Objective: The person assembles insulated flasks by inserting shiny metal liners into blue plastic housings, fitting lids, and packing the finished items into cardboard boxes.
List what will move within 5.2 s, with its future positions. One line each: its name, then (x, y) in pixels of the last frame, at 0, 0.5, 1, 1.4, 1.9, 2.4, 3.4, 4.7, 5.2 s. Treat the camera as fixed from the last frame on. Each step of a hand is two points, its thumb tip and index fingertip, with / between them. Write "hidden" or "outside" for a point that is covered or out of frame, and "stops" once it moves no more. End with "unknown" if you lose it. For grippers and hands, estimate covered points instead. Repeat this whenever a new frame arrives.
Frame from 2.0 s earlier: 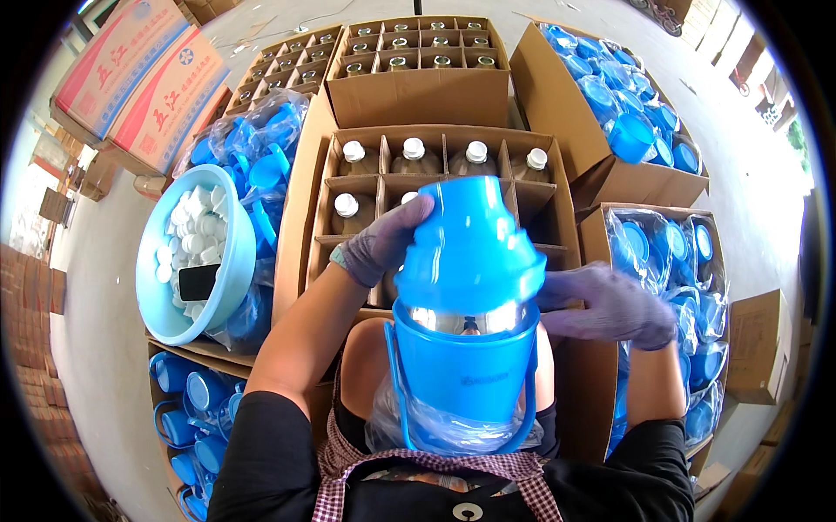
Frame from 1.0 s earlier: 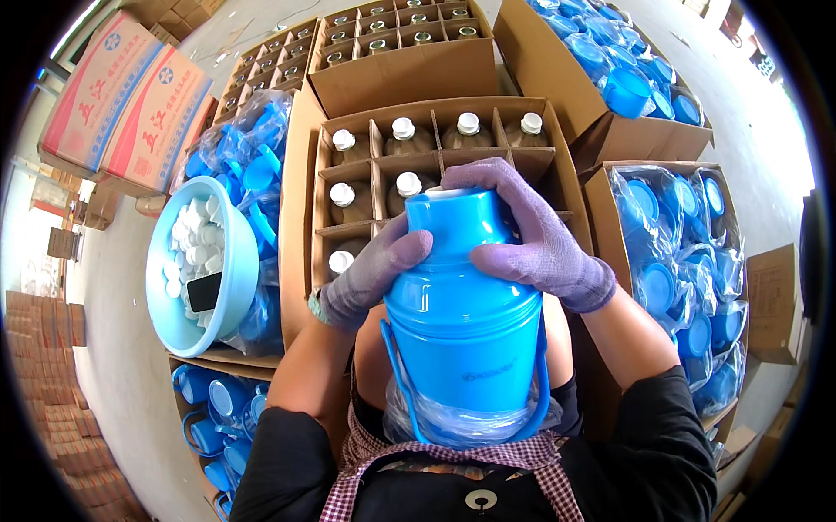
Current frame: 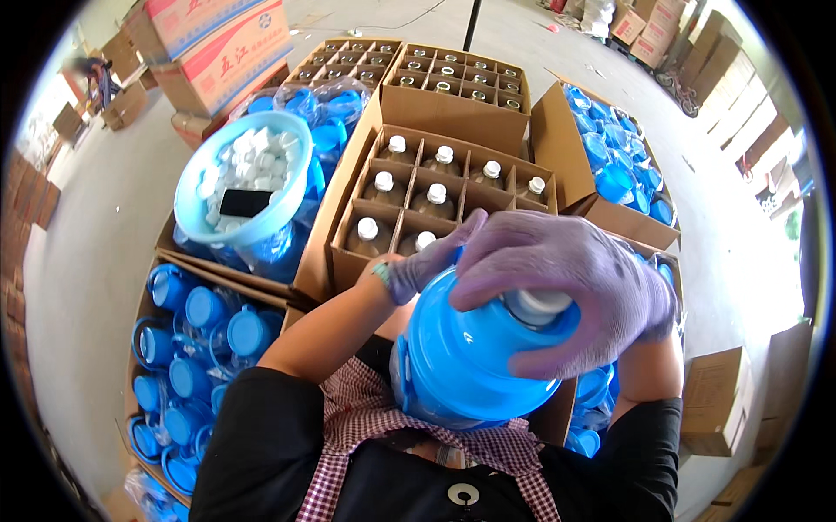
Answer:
blue flask body with handle: (451, 372) (407, 409) (433, 389) (453, 380) (474, 357) (463, 369) (435, 370) (439, 251) (443, 272)
blue flask shoulder piece: (496, 333) (503, 398) (545, 330) (553, 326) (572, 314) (567, 318) (520, 379) (306, 149) (315, 144)
silver liner with white stopper: (536, 304) hidden hidden hidden hidden (605, 291) (566, 366) hidden hidden
left hand: (462, 199)/(505, 224) (405, 409)/(486, 312) (472, 361)/(465, 283) (475, 342)/(464, 274) (509, 417)/(493, 322) (507, 409)/(498, 306) (390, 367)/(407, 307) (302, 251)/(339, 222) (322, 256)/(356, 227)
right hand: (519, 370)/(465, 302) (536, 459)/(492, 421) (559, 325)/(551, 277) (561, 338)/(552, 273) (577, 292)/(580, 264) (575, 314)/(575, 260) (531, 431)/(716, 345) (551, 309)/(557, 281) (528, 321)/(539, 302)

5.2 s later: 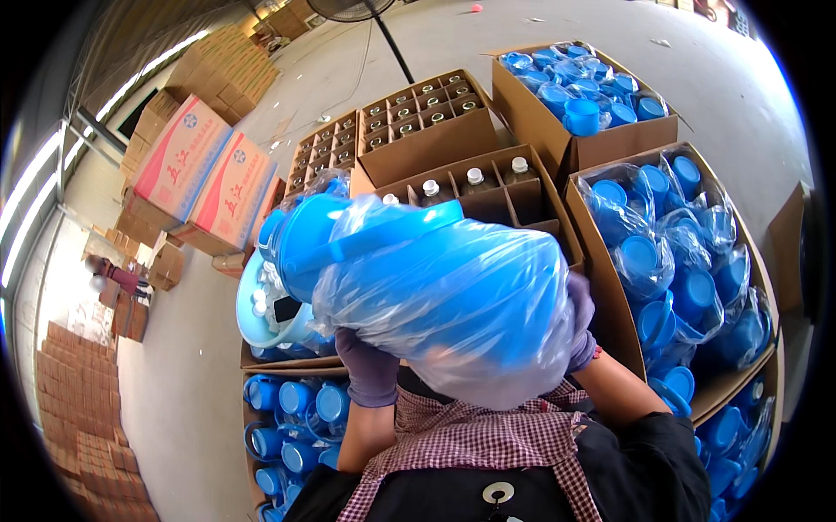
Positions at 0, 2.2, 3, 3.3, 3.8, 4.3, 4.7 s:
blue flask body with handle: (444, 290) (764, 366) (717, 346) (696, 361) stops
blue flask shoulder piece: (298, 245) hidden (741, 332) (716, 350) (716, 346) (716, 346) hidden
silver liner with white stopper: hidden hidden (751, 335) (711, 365) (712, 370) hidden hidden
blue cup lid: (752, 329) (752, 329) (752, 329) (752, 329) (756, 326) (721, 350) (718, 357)
left hand: (341, 318)/(359, 287) (705, 465)/(723, 460) (694, 360)/(691, 358) (655, 348)/(659, 346) (498, 270)/(505, 271) (477, 270)/(486, 270) (452, 276)/(463, 276)

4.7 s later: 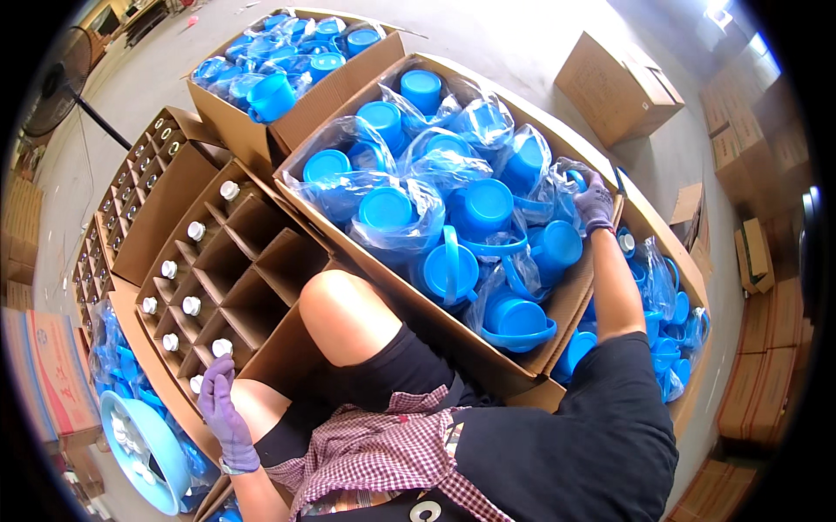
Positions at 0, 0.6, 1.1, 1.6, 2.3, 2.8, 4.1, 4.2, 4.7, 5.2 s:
blue flask body with handle: (562, 196) outside (243, 418) (284, 419) (241, 430) (240, 395) (228, 407) stops
blue flask shoulder piece: (575, 183) hidden (163, 321) (251, 316) (196, 360) (208, 331) (120, 354) (119, 367) (161, 450) (152, 431)
silver liner with white stopper: (223, 350) (223, 350) (223, 350) (223, 350) (223, 350) (223, 350) hidden hidden (155, 350) (116, 295)
left hand: (215, 377)/(226, 366) (397, 444)/(297, 366) (196, 421)/(171, 394) (260, 427)/(250, 405) (185, 392)/(193, 353) (174, 409)/(184, 366) (106, 376)/(112, 328) (113, 400)/(113, 354) (147, 474)/(132, 416) (114, 438)/(112, 379)

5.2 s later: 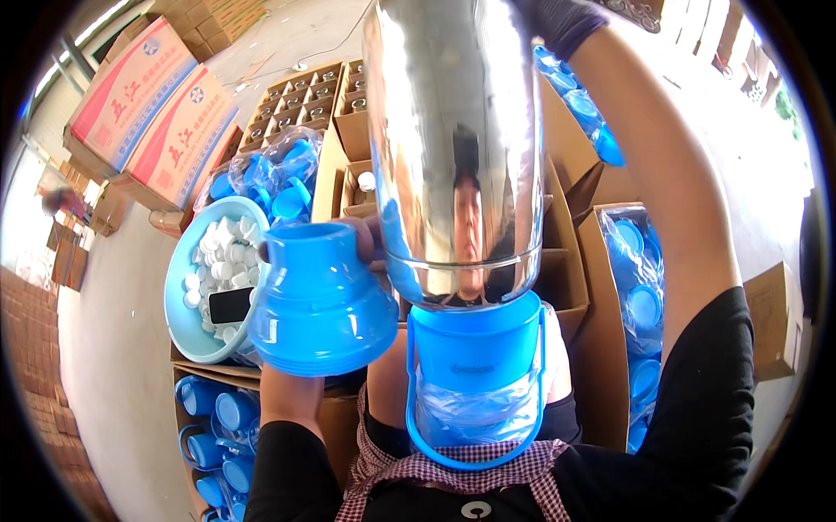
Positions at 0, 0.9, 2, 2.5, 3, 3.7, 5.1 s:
blue flask body with handle: (474, 365) (474, 365) (484, 376) (480, 380) (474, 402) (489, 478) (450, 480)
blue flask shoulder piece: (320, 300) (479, 254) (483, 283) (481, 287) (471, 274) (576, 452) (517, 507)
silver liner with white stopper: (455, 157) (479, 321) (473, 234) (474, 236) (463, 223) hidden hidden
left hand: (246, 255)/(317, 205) (435, 211)/(482, 218) (466, 263)/(457, 246) (402, 349)/(429, 315) (421, 229)/(446, 237) (488, 514)/(485, 440) (420, 483)/(450, 426)
right hand: outside (553, 307)/(543, 285) (529, 264)/(470, 212) (544, 330)/(519, 304) (447, 376)/(424, 327) (601, 432)/(614, 358) outside

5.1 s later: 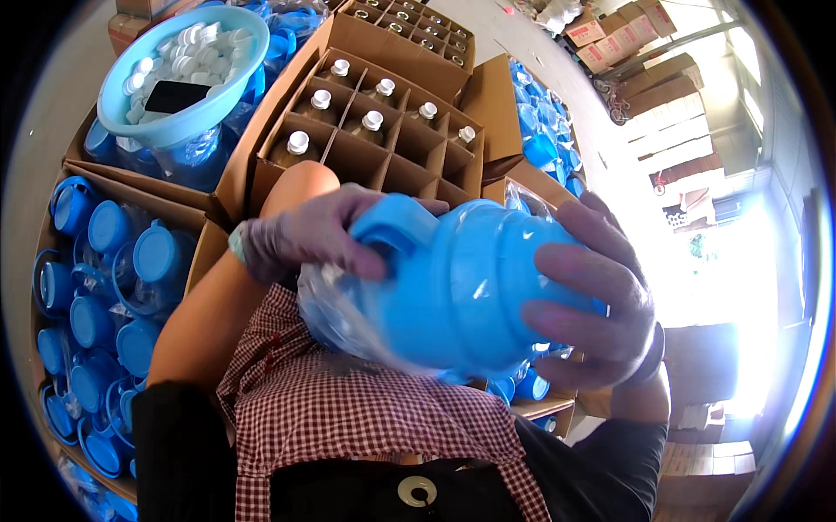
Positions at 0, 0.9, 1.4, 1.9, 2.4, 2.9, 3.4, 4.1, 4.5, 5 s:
blue flask body with handle: (398, 294) (416, 254) (366, 178) (367, 176) (402, 259) (390, 298) (482, 309) (590, 385) (579, 394) (557, 377)
blue flask shoulder piece: (503, 284) (497, 184) (334, 45) (338, 21) (339, 181) (470, 285) (581, 361) (636, 448) (623, 394) (590, 385)
silver liner with white stopper: hidden hidden hidden hidden (279, 89) (479, 292) (607, 376) (627, 392) (632, 397) (605, 390)
left hand: (383, 276)/(414, 233) (331, 213)/(343, 154) (280, 165)/(309, 136) (278, 133)/(323, 122) (296, 130)/(337, 121) (373, 226)/(385, 194) (546, 290)/(559, 252) (494, 272)/(513, 254) (376, 183)/(387, 167) (384, 220)/(396, 204)
right hand: (544, 340)/(547, 282) (627, 284)/(637, 235) (492, 276)/(512, 266) (447, 239)/(452, 222) (449, 264)/(448, 249) (490, 334)/(479, 275) (524, 401)/(588, 337) (595, 449)/(629, 440) (605, 417)/(626, 391) (583, 408)/(602, 386)

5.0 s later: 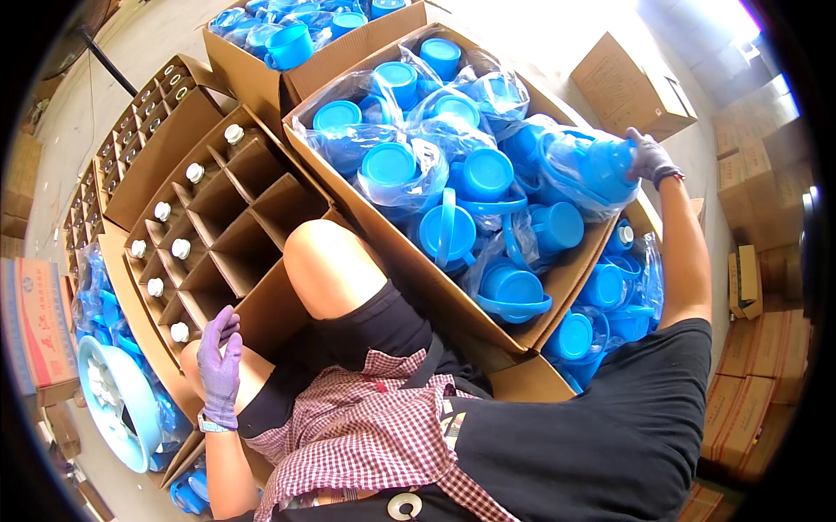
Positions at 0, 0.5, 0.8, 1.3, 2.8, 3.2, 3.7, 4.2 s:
blue flask body with handle: (575, 172) (559, 190) hidden hidden hidden hidden (555, 175) (555, 175)
blue flask shoulder piece: (609, 167) (577, 185) (579, 181) (579, 181) (579, 181) (579, 181) (579, 181) hidden
silver liner with white stopper: (627, 180) (596, 180) (582, 181) (582, 181) (582, 181) (582, 181) (582, 181) hidden
blue flask housing with handle: (522, 154) (522, 154) (521, 150) (532, 148) (257, 368) (226, 415) (264, 341) (220, 351)
blue cup lid: (532, 141) (532, 141) (535, 128) (547, 125) (107, 359) (96, 438) (73, 171) (583, 178)
left hand: (234, 336)/(228, 310) (236, 346)/(228, 322) (222, 344)/(213, 322) (216, 347)/(209, 324) (326, 416)/(275, 370) (150, 436)/(129, 297) (170, 357)/(174, 305) (146, 347)/(157, 312)
right hand: (631, 181)/(627, 137) (580, 184)/(574, 168) (527, 148)/(547, 116) (564, 145)/(574, 110) (157, 272)/(89, 219) (112, 364)/(93, 253) (205, 223)/(162, 57) (574, 181)/(592, 168)

